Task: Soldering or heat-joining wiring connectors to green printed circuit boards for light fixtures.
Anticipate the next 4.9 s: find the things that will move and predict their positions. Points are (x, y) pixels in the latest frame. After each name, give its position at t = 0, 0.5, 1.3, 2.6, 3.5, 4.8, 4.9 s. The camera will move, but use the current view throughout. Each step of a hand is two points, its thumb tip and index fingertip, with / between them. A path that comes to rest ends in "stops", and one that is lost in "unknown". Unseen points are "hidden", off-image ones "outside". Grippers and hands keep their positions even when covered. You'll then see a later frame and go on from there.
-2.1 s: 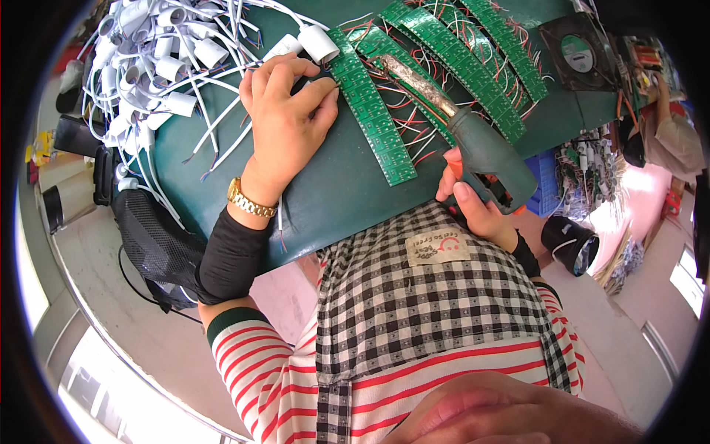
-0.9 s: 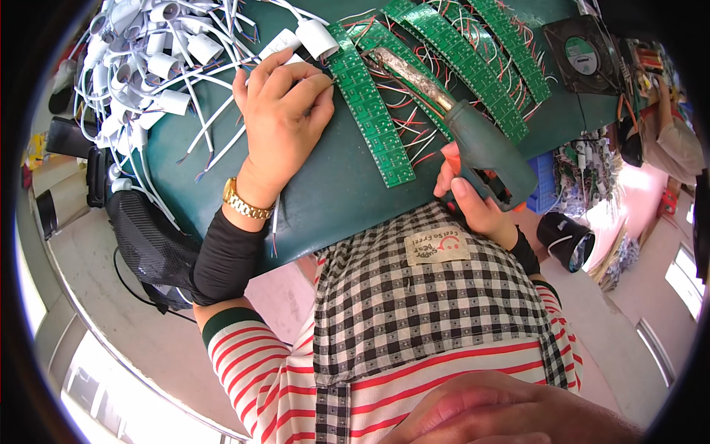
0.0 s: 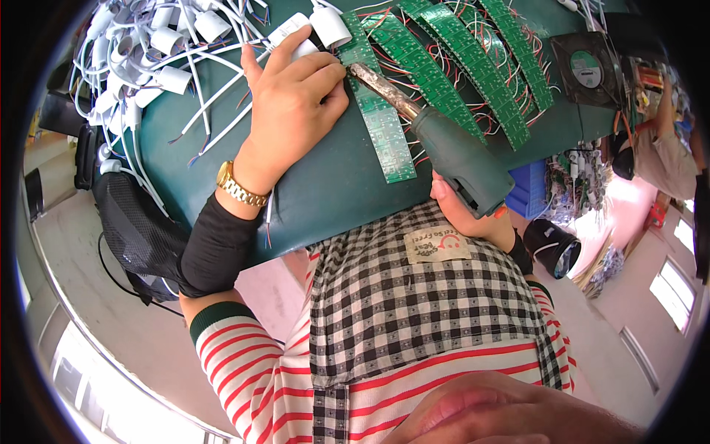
green soldering gun: (448, 144) (495, 146) (528, 143) (503, 119) (494, 125) (504, 124) (507, 122)
white lamp socket with cable: hidden hidden hidden hidden hidden (342, 93) (347, 108)
left hand: (336, 79)/(340, 73) (338, 76)/(340, 69) (336, 74)/(340, 66) outside unknown
right hand: (432, 190)/(431, 164) (462, 184)/(457, 158) (500, 179)/(474, 134) (492, 138)/(463, 107) (479, 146)/(458, 114) (485, 158)/(461, 117) (488, 159)/(461, 118)

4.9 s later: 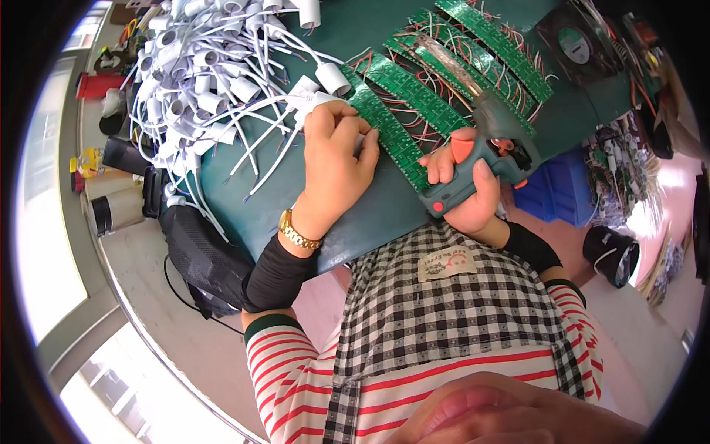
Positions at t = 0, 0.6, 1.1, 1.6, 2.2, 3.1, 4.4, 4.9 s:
green soldering gun: (497, 124) (508, 152) (467, 180) (464, 179) (480, 180) (478, 173) (476, 179) (485, 173)
white lamp socket with cable: (358, 143) (347, 146) (330, 137) (332, 136) (334, 136) stops
right hand: (486, 164)/(454, 132) (499, 201)/(474, 165) (457, 220)/(448, 194) (454, 221)/(451, 205) (461, 222)/(453, 184) (463, 217)/(452, 186) (458, 220)/(454, 205) (467, 215)/(455, 175)

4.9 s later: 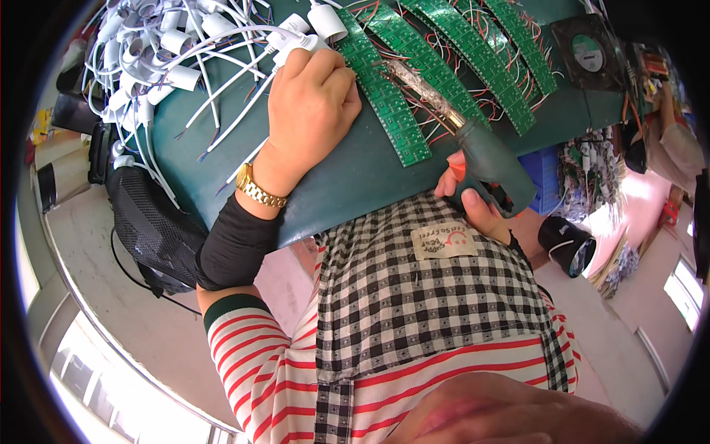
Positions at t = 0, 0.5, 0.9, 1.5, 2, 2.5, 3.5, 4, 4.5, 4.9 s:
green soldering gun: (486, 153) (479, 154) (489, 156) (492, 154) (492, 141) (496, 143) (471, 164) (470, 163) (486, 172) (488, 172)
white lamp socket with cable: (326, 89) (328, 71) (313, 55) stops
white lamp socket with cable: hidden hidden hidden outside (327, 84) (329, 93) (335, 97) (335, 101) stops
left hand: (345, 83)/(345, 82) (346, 88)/(350, 75) (292, 14)/outside unknown
right hand: (461, 194)/(451, 149) (458, 192)/(449, 152) (463, 193)/(459, 153) (465, 190)/(461, 150) (463, 177)/(459, 141) (468, 183)/(459, 144) (451, 206)/(439, 175) (452, 203)/(448, 193) (462, 210)/(452, 167) (461, 214)/(452, 170)

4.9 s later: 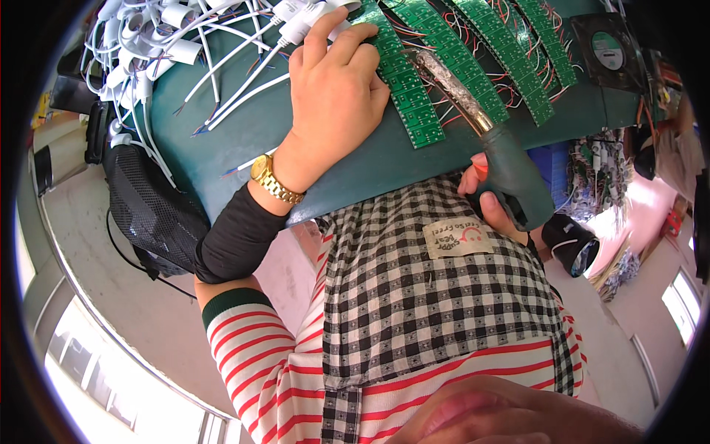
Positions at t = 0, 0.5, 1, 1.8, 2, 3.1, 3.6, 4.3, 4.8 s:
green soldering gun: (508, 161) (505, 154) (508, 155) (493, 156) (492, 157) (557, 139) (581, 87) (490, 10) (507, 9)
left hand: (369, 70)/(371, 68) (370, 74)/(363, 68) (367, 72)/(361, 63) (364, 71)/(365, 53) (367, 69)/(367, 59) (370, 59)/(371, 51) (476, 162)/(502, 127) (488, 126)/(478, 83) (479, 145)/(456, 91)
right hand: (478, 203)/(471, 155) (476, 195)/(471, 149) (485, 195)/(472, 154) (470, 197)/(464, 180) (469, 196)/(460, 172) (532, 177)/(515, 130) (592, 129)/(535, 64) (605, 424)/(614, 404) outside

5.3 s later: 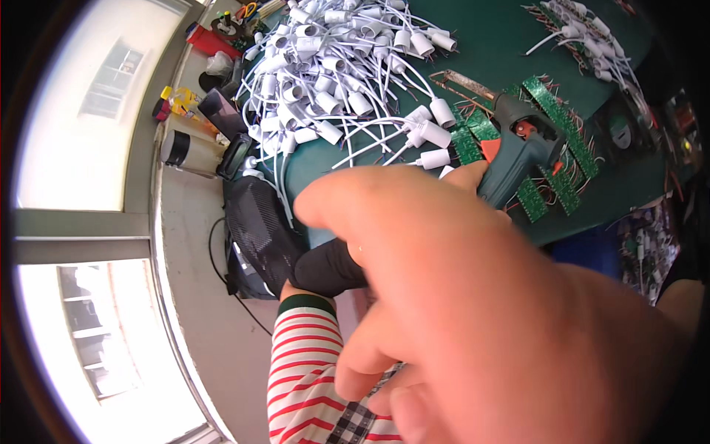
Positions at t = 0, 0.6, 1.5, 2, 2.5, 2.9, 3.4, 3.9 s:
green soldering gun: (516, 133) (519, 140) (515, 149) (517, 144) (499, 130) (537, 164) (583, 217) (587, 222)
white lamp socket with cable: hidden hidden hidden hidden hidden hidden (419, 45) (423, 17)
left hand: (505, 223)/(496, 195) (511, 223)/(501, 192) (504, 235)/(499, 204) (510, 224)/(495, 200) (505, 208)/(496, 182) (522, 246)/(514, 208) (413, 45)/(423, 32) (423, 24)/(426, 6)
right hand: (544, 419)/(467, 395) (587, 407)/(528, 375) (586, 395)/(544, 375) (587, 412)/(551, 391) (504, 234)/(501, 216) (540, 209)/(514, 166) (583, 228)/(553, 201) (585, 240)/(563, 217)

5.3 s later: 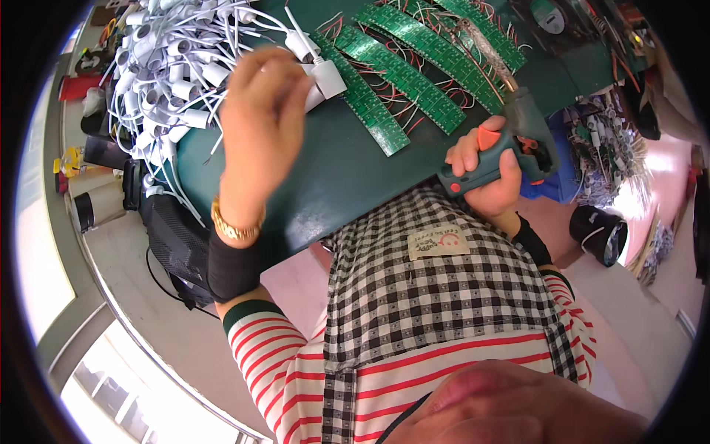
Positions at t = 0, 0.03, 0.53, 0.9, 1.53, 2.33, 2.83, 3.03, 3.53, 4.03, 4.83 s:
green soldering gun: (524, 124) (525, 124) (498, 149) (480, 165) (462, 167) (485, 155) (488, 156) (479, 163) (464, 166) (472, 170) (502, 147)
white lamp socket with cable: (277, 87) (291, 106) (327, 128) stops
left hand: (303, 75)/(300, 72) (313, 91)/(309, 87) (343, 118)/(339, 115) stops
right hand: (514, 152)/(484, 121) (515, 153)/(485, 122) (480, 186)/(458, 149) (465, 205)/(448, 167) (451, 202)/(441, 181) (466, 191)/(452, 156) (471, 192)/(455, 156) (460, 196)/(448, 171) (450, 203)/(444, 181) (452, 203)/(446, 180) (487, 181)/(467, 143)

